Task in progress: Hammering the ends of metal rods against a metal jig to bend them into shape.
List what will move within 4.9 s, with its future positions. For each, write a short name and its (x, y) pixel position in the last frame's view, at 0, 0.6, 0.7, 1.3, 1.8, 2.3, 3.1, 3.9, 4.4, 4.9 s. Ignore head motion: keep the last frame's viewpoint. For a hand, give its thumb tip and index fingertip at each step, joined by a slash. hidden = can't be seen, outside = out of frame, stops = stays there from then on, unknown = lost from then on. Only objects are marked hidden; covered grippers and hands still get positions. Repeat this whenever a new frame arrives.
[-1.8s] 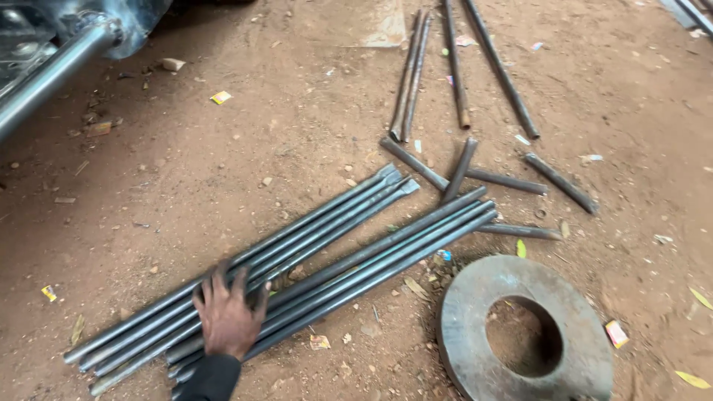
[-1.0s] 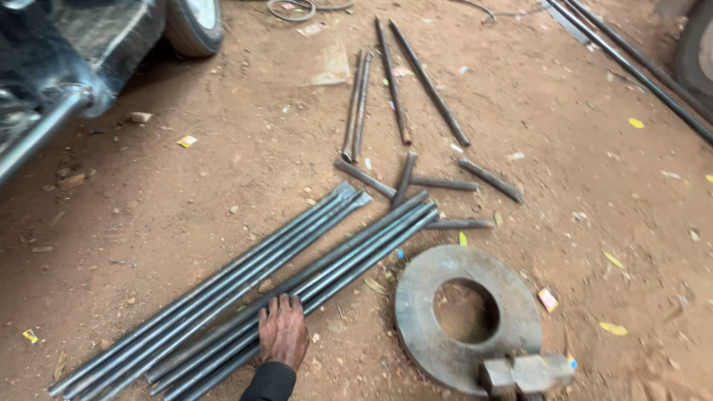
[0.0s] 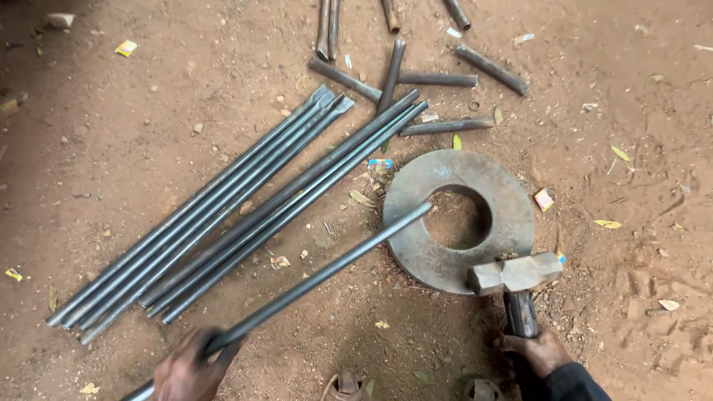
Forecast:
long steel rod: (262, 315) (269, 345) (270, 345) (267, 350) (257, 354) (247, 361) (250, 366) (240, 349) (239, 349) (232, 354)
short-handled sledgehammer: (518, 301) (523, 305) (525, 306) (525, 307) (497, 289) (487, 286) (490, 290) (488, 292) (477, 283) (445, 262)
left hand: (241, 344)/(226, 343) (337, 302)/(326, 298) (347, 294)/(341, 298) (349, 291)/(337, 301) (351, 288)/(334, 299) (349, 288)/(329, 298) (345, 292)/(337, 301) (351, 286)/(332, 301) stops
right hand: (501, 341)/(516, 334) (504, 344)/(517, 331) (502, 344)/(516, 333) (504, 346)/(516, 337) (488, 333)/(499, 322) (481, 328)/(489, 320) (483, 331)/(491, 313) (474, 333)/(482, 322) (473, 324)/(474, 321) (453, 309)/(452, 276)

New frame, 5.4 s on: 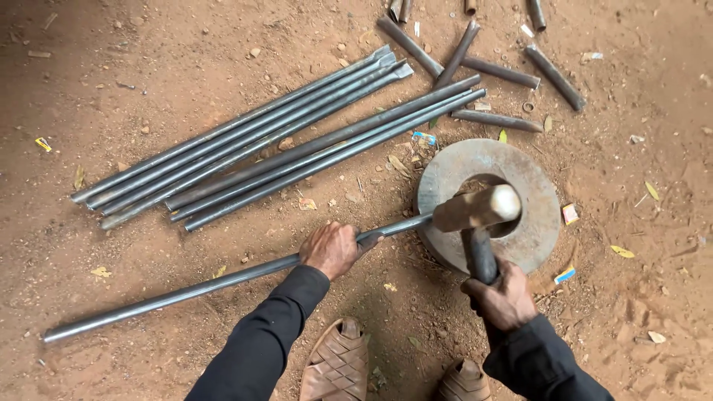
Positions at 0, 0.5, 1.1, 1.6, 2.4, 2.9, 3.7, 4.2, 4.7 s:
long steel rod: (247, 274) (252, 271) (245, 276) (254, 272) (250, 273) (250, 283) (239, 283) (243, 286) (245, 300)
short-handled sledgehammer: (477, 239) (533, 224) (515, 225) (507, 233) (638, 186) (479, 228) (457, 232) (630, 167) (481, 243)
left hand: (379, 236)/(352, 250) (382, 237)/(350, 253) (381, 240)/(351, 250) (371, 231)/(350, 238) (370, 233)/(349, 249) (377, 247)/(348, 259) (375, 247)/(346, 256) (370, 244)/(343, 259) (359, 258)/(348, 266)
right hand: (465, 283)/(475, 262) (491, 249)/(499, 228) (496, 277)/(500, 252) (468, 259)/(487, 216) (589, 182)/(584, 180) (467, 278)/(473, 263) (459, 286)/(466, 267) (547, 213)/(544, 200) (474, 294)/(477, 284)

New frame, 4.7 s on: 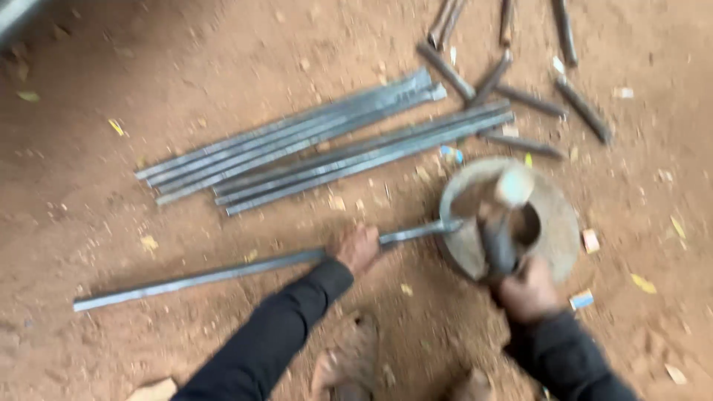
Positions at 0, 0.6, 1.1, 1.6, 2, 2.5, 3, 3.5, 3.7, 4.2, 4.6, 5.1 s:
long steel rod: (271, 264) (274, 246) (267, 250) (274, 255) (266, 254) (267, 262) (268, 257) (271, 268) (259, 264) (260, 284) (261, 264) (270, 253)
short-handled sledgehammer: (495, 228) (474, 225) (666, 118) (472, 237) (679, 116) (469, 228) (662, 155) (491, 215) (654, 127) (461, 256) (694, 136) (479, 219)
left hand: (378, 238)/(366, 245) (380, 224)/(365, 233) (387, 228)/(362, 239) (386, 237)/(366, 236) (387, 227)/(363, 239) (369, 228)/(362, 233) (379, 226)/(362, 241) (378, 237)/(370, 241) (374, 233)/(359, 245) (379, 245)/(366, 247) (386, 236)/(360, 245) (376, 230)/(364, 224)
right hand: (485, 274)/(488, 266) (477, 269)/(488, 238) (590, 200)/(594, 178) (465, 267)/(472, 248) (582, 216)/(594, 208) (455, 272)/(458, 252) (559, 236)/(567, 226) (484, 260)/(489, 256) (572, 204)/(583, 185) (462, 282)/(469, 274) (624, 206)/(631, 185) (470, 268)/(477, 262)

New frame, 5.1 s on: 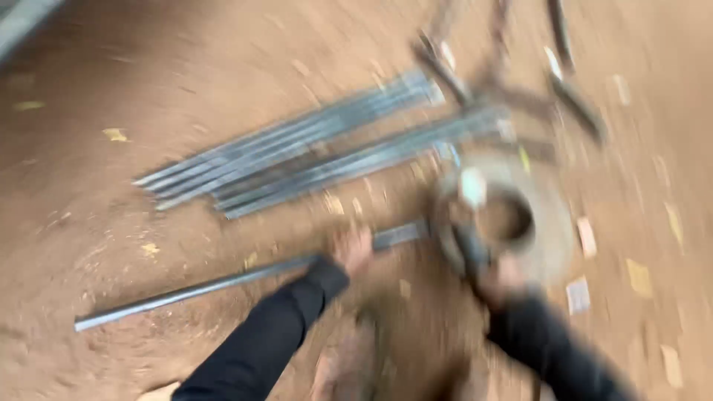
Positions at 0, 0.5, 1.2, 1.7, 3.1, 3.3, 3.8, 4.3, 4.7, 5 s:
long steel rod: (267, 272) (254, 280) (251, 284) (241, 293) (262, 283) (268, 287) (273, 295) (275, 284) (275, 285) (270, 284)
short-handled sledgehammer: (470, 236) (624, 193) (601, 173) (457, 261) (479, 303) (480, 304) (480, 306) (480, 305) (481, 302) (480, 299)
left hand: (371, 248)/(360, 243) (372, 250)/(354, 260) (380, 256)/(350, 264) (370, 257)/(356, 262) (370, 257)/(357, 250) (370, 264)/(358, 253) (367, 272)/(347, 275) (370, 266)/(344, 277) stops
right hand: (463, 285)/(470, 279) (574, 204)/(582, 181) (557, 246)/(559, 222) (459, 306)/(465, 280) (469, 343)/(477, 342) (470, 343)/(476, 342) (469, 344)/(476, 343) (468, 342)/(475, 341) (467, 342)/(476, 339) (465, 336)/(475, 329)

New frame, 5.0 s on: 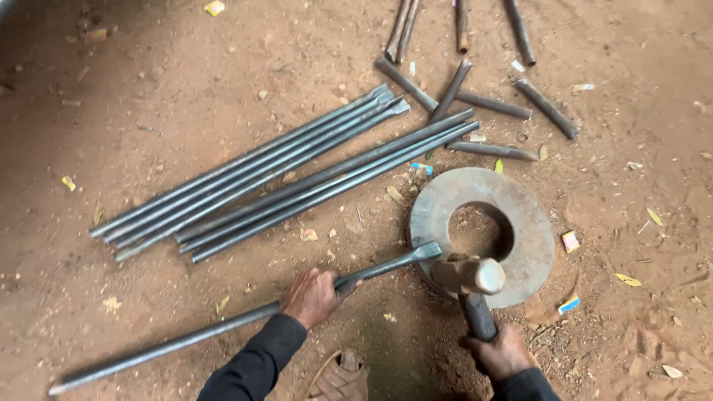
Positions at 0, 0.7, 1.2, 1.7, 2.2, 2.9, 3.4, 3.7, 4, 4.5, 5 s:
long steel rod: (251, 316) (250, 318) (254, 317) (246, 321) (243, 345) (241, 331) (237, 339) (240, 332) (227, 354) (236, 333) (227, 345)
short-handled sledgehammer: (474, 303) (465, 286) (459, 272) (609, 198) (452, 272) (448, 267) (612, 185) (572, 240) (447, 278) (583, 210) (474, 243)
left hand: (356, 285)/(331, 298) (360, 285)/(329, 300) (347, 292)/(332, 291) (345, 277)/(322, 297) (332, 299)/(326, 299) (340, 284)/(330, 298) (354, 298)/(324, 309) (343, 289)/(322, 304) (349, 299)/(322, 304) (350, 294)/(319, 307) (348, 299)/(316, 312)

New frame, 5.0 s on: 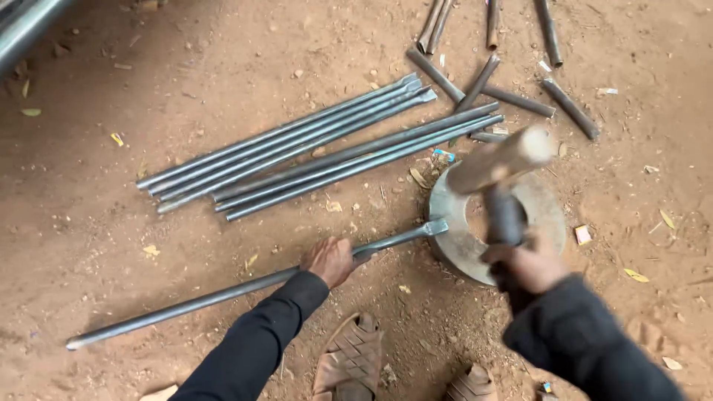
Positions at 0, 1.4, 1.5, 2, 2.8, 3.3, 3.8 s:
short-handled sledgehammer: (501, 200) (469, 226) (477, 229) (616, 169) (494, 278) (511, 264) (551, 224)
left hand: (374, 253)/(342, 265) (364, 242)/(340, 250) (367, 239)/(344, 243) (362, 250)/(340, 260) (361, 256)/(340, 242) (368, 252)/(349, 264) (361, 249)/(342, 264)
right hand: (486, 256)/(489, 247) (468, 265)/(473, 262) (473, 262)/(475, 256) (549, 224)/(556, 201) (488, 319)/(496, 321) (494, 313)/(500, 305) (515, 241)/(509, 234)

